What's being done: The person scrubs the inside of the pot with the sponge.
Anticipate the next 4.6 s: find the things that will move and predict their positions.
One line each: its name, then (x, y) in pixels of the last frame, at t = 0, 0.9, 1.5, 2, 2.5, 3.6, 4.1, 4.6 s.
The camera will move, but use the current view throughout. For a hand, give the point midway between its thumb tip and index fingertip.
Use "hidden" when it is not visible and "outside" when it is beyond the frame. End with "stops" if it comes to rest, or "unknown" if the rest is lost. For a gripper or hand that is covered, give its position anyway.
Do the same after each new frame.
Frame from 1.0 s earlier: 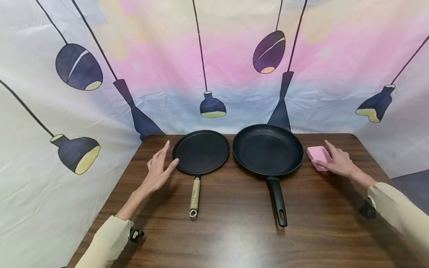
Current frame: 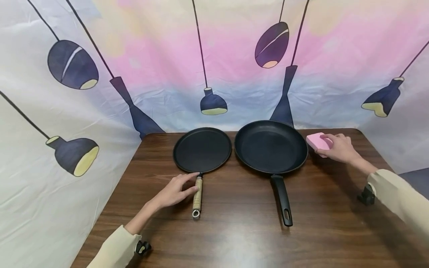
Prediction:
pink sponge: (318, 143) (273, 131) (222, 140) (209, 144) (213, 149) (204, 157) (185, 154) (184, 154)
left hand: (192, 180) (196, 187) stops
right hand: (315, 144) (269, 132) (218, 141) (208, 147) (211, 152) (196, 163) (177, 158) (178, 160)

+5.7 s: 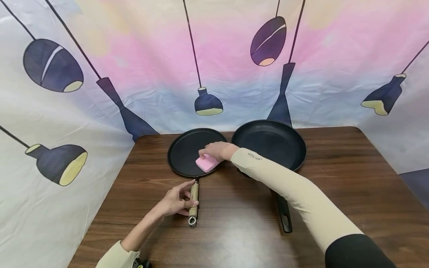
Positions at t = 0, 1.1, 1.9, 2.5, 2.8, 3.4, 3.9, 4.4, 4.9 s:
pink sponge: (208, 162) (198, 164) (178, 152) (181, 146) (184, 141) (207, 137) (211, 145) (200, 157) (182, 158)
right hand: (204, 158) (195, 166) (174, 154) (179, 148) (182, 144) (204, 142) (206, 151) (196, 167) (179, 160)

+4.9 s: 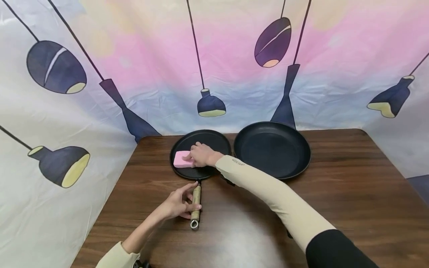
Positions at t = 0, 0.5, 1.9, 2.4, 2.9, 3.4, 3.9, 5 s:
pink sponge: (184, 159) (187, 147) (192, 155) (195, 166) (195, 141) (200, 169) (200, 138) (205, 137)
right hand: (182, 162) (183, 149) (190, 159) (193, 168) (193, 145) (199, 171) (197, 140) (207, 143)

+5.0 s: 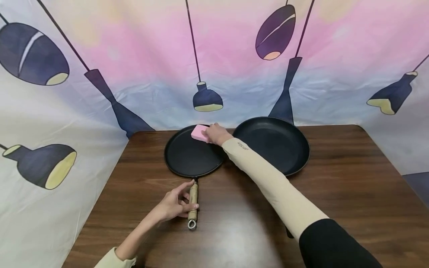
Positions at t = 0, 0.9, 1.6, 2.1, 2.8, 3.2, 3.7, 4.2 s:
pink sponge: (201, 133) (208, 140) (192, 161) (178, 141) (209, 142) (200, 155) (186, 149) (237, 126)
right hand: (202, 139) (206, 144) (190, 165) (176, 141) (205, 152) (197, 163) (184, 153) (234, 132)

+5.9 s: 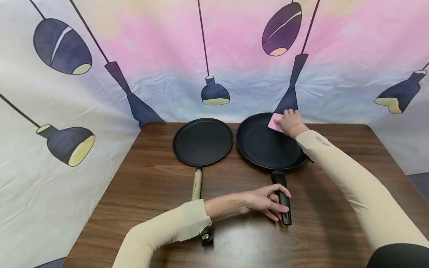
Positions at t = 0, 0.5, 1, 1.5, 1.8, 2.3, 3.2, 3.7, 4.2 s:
pink sponge: (278, 123) (302, 145) (289, 161) (257, 151) (255, 136) (280, 125) (266, 157) (250, 137) (259, 128)
right hand: (276, 125) (295, 147) (285, 160) (251, 153) (250, 139) (279, 128) (259, 156) (243, 135) (251, 127)

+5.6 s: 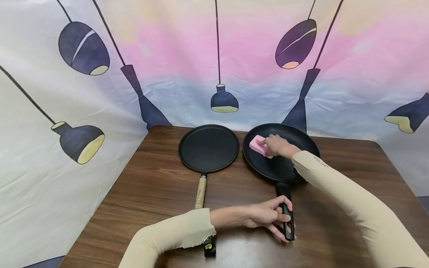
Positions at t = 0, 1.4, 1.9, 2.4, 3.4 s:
pink sponge: (260, 146) (276, 140) (264, 145) (279, 143) (259, 152)
right hand: (257, 148) (271, 144) (262, 149) (277, 148) (258, 153)

